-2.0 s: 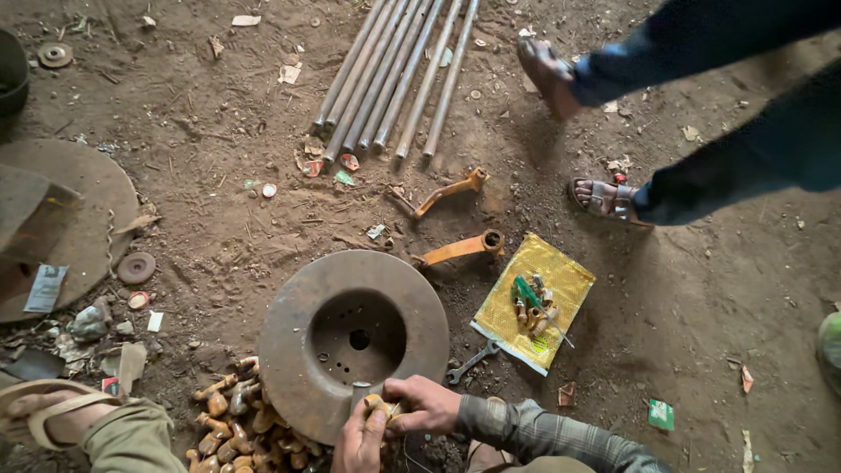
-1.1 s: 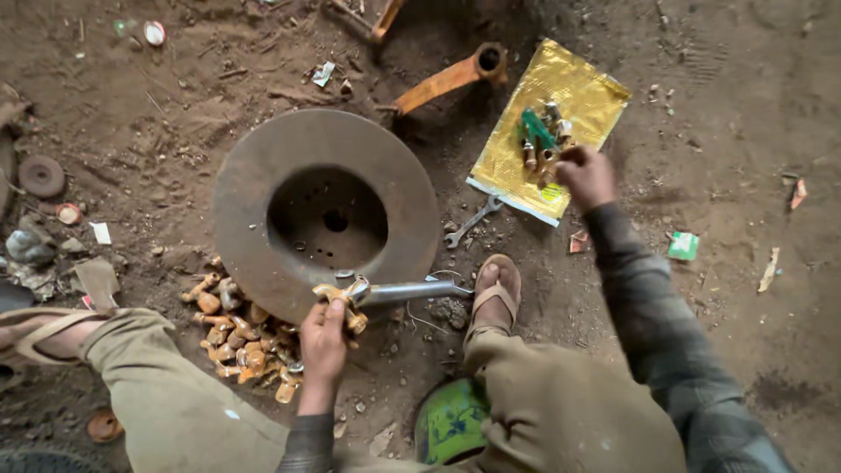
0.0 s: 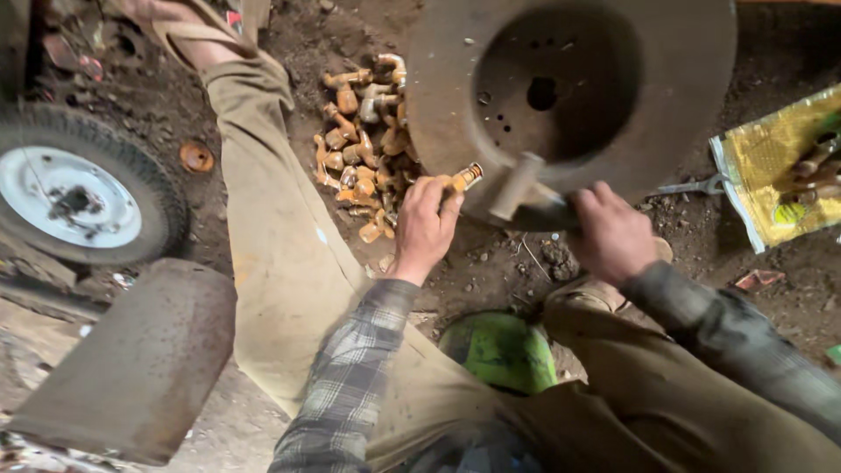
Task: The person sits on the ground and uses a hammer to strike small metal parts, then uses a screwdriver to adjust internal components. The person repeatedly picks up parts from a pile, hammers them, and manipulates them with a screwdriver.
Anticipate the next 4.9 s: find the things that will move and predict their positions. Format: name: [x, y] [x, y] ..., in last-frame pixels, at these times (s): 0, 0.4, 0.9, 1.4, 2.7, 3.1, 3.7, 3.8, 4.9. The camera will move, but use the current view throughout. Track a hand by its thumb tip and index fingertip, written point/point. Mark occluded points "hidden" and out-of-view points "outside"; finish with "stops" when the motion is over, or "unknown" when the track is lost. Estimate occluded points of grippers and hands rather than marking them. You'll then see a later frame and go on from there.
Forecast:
steel hammer with pipe handle: [552, 205] [585, 224] [540, 200] [545, 208] [555, 210] [568, 202] [568, 201] [545, 206] [542, 199]
left hand: [458, 196]/[447, 181] [456, 206]/[445, 197] [454, 201]/[447, 194] [457, 206]/[453, 194] [471, 193]/[458, 194] [477, 202]/[464, 204] [462, 197]/[450, 194] [463, 197]/[450, 196] [466, 192]/[457, 188]
right hand: [572, 230]/[572, 199] [556, 243]/[568, 227] [534, 225]/[547, 191] [534, 231]/[560, 213] [545, 236]/[572, 218] [554, 227]/[574, 210] [541, 230]/[564, 208] [522, 229]/[545, 205] [532, 220]/[552, 200]

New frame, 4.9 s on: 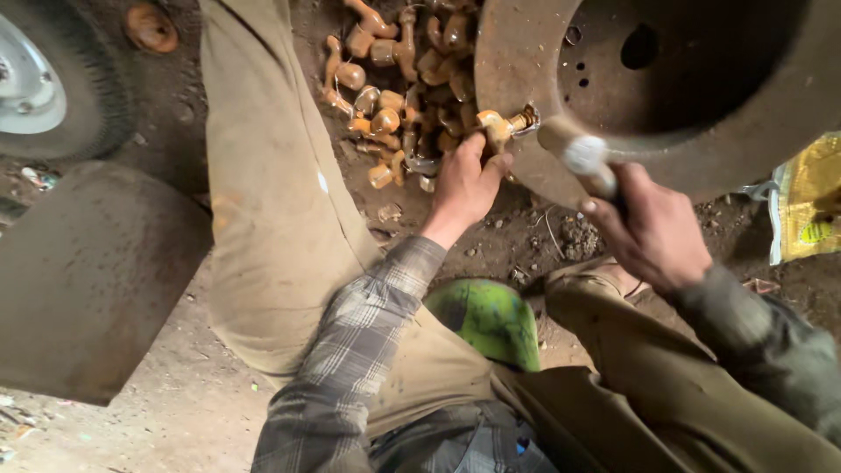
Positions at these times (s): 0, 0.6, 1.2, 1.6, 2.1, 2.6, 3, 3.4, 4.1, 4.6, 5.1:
steel hammer with pipe handle: [599, 179] [645, 195] [600, 154] [598, 155] [611, 188] [625, 190] [625, 190] [617, 189] [626, 185] [643, 213] [620, 204]
rusty orange metal tap: [502, 129] [508, 124] [513, 128] [511, 132] [526, 159] [548, 187] [570, 193] [498, 145] [515, 144] [519, 153] [524, 148]
left hand: [507, 154]/[495, 146] [508, 148]/[493, 148] [508, 150]/[497, 130] [505, 155]/[495, 140] [527, 185]/[534, 180] [536, 208]/[548, 193] [561, 206]/[566, 186] [496, 157]/[482, 145] [497, 158]/[490, 146] [495, 161]/[495, 160] [517, 164]/[501, 156]
right hand: [589, 203]/[615, 183] [612, 205]/[638, 174] [590, 188]/[621, 169] [593, 193]/[621, 167] [607, 213]/[629, 170] [589, 226]/[596, 197] [610, 219]/[617, 192] [621, 211]/[640, 178] [614, 211]/[635, 188] [620, 221]/[638, 180] [612, 221]/[630, 199]

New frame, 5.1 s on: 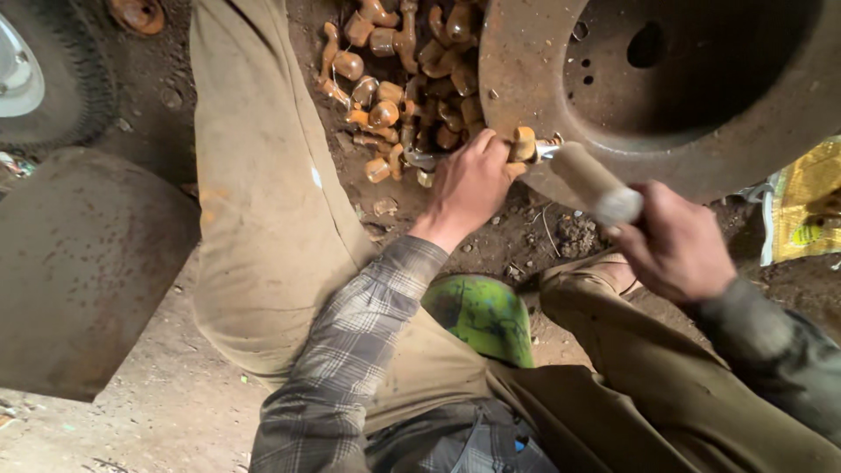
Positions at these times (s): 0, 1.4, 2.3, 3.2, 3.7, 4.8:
steel hammer with pipe handle: [620, 206] [650, 203] [650, 203] [650, 203] [638, 193] [633, 223]
rusty orange metal tap: [526, 147] [559, 218] [571, 220] [599, 256] [492, 166] [531, 160]
left hand: [518, 163]/[502, 154] [542, 219]/[553, 193] [576, 237]/[574, 215] [616, 286]/[604, 241] [500, 180]/[498, 173] [521, 177]/[511, 164]
right hand: [612, 223]/[630, 201] [574, 249]/[569, 217] [581, 252]/[593, 213] [608, 289]/[604, 255] [637, 230]/[667, 186] [630, 241]/[655, 220]

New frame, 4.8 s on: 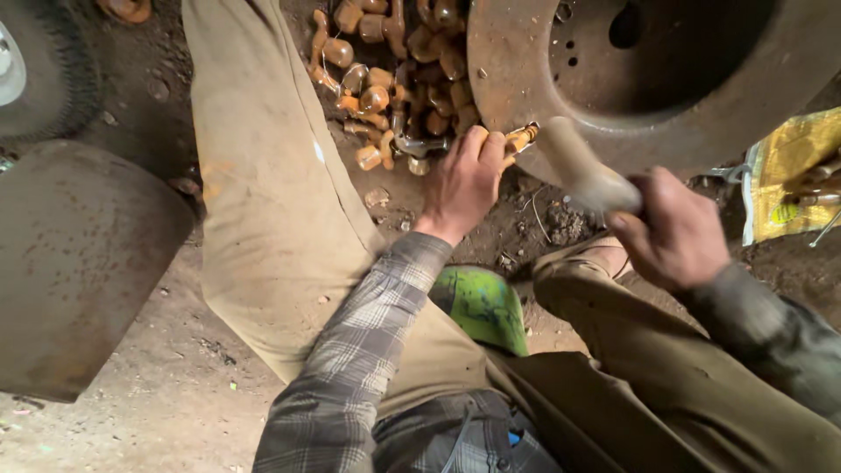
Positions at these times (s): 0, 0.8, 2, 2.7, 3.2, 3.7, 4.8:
steel hammer with pipe handle: [615, 194] [633, 196] [672, 218] [612, 168] [631, 173] [629, 183] [602, 191]
rusty orange metal tap: [516, 141] [507, 134] [513, 125] [512, 129] [517, 136] [502, 124] [503, 150]
left hand: [508, 157]/[498, 145] [504, 148]/[490, 151] [504, 141]/[494, 146] [504, 143]/[492, 151] [504, 146]/[496, 153] [494, 139]/[484, 148] [521, 179]/[519, 133]
right hand: [612, 211]/[635, 191] [627, 215]/[646, 195] [622, 198]/[644, 191] [609, 194]/[639, 183] [625, 198]/[654, 186] [618, 204]/[649, 192] [670, 228]/[675, 223]

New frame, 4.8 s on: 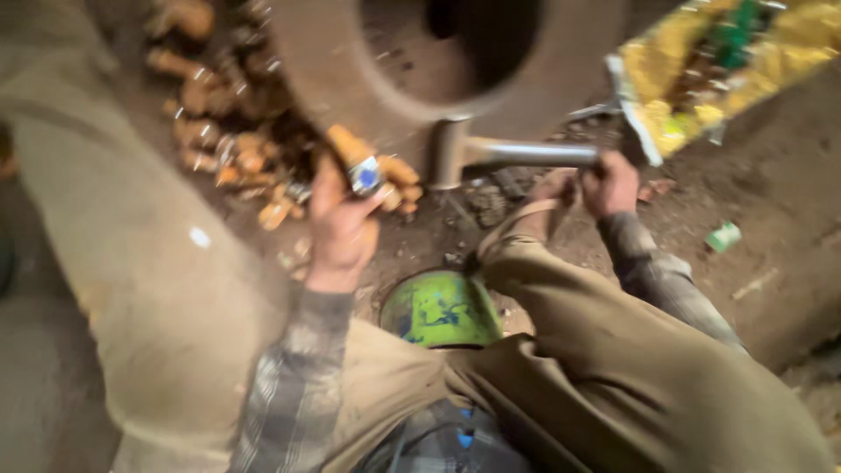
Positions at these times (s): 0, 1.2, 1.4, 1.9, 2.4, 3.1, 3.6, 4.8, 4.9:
steel hammer with pipe handle: [513, 154] [512, 174] [512, 174] [512, 174] [512, 174] [512, 174] [512, 174] [493, 137] [495, 146]
rusty orange metal tap: [357, 163] [362, 376] [319, 450] [321, 449] [394, 388] [336, 305] [341, 226] [351, 82] [351, 82]
green-handled screwdriver: [733, 55] [533, 376] [482, 458] outside [415, 397] [394, 440] [457, 290] [381, 157] [395, 151]
left hand: [384, 182]/[367, 142] outside/[362, 466] outside outside [413, 460]/[417, 431] [340, 294]/[345, 275] [353, 263]/[344, 248] [365, 173]/[361, 164] [376, 171]/[370, 154]
right hand: [580, 165]/[583, 160] [757, 232]/[741, 217] outside outside [439, 433]/[450, 424] outside/[413, 445] [461, 340]/[463, 308] [495, 149]/[506, 132] [491, 162]/[507, 145]

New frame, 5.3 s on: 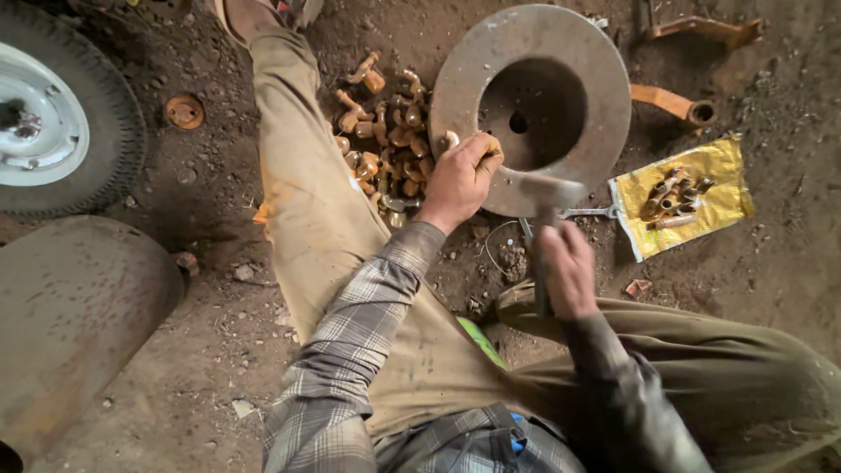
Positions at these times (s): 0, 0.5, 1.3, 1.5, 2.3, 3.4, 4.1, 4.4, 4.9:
steel hammer with pipe handle: [547, 230] [541, 230] [528, 215] [545, 199] [579, 246] stops
green-handled screwdriver: [490, 168] [488, 166] [491, 161] [494, 174] [262, 251] [562, 343] [515, 357] [516, 350] [500, 351]
left hand: [500, 155]/[495, 148] [491, 147]/[490, 143] [486, 131]/[487, 130] [476, 125]/[478, 128] [280, 251]/[298, 252] [466, 378]/[455, 364] [471, 366]/[459, 357] [433, 363]/[412, 362] [435, 363]/[421, 362]
right hand: [551, 233]/[543, 237] [534, 238]/[534, 240] [517, 215]/[522, 210] [531, 213]/[550, 201] [449, 315]/[459, 312] [598, 351]/[596, 316] [542, 374]/[539, 348] [549, 374]/[547, 348] [529, 367]/[530, 344]

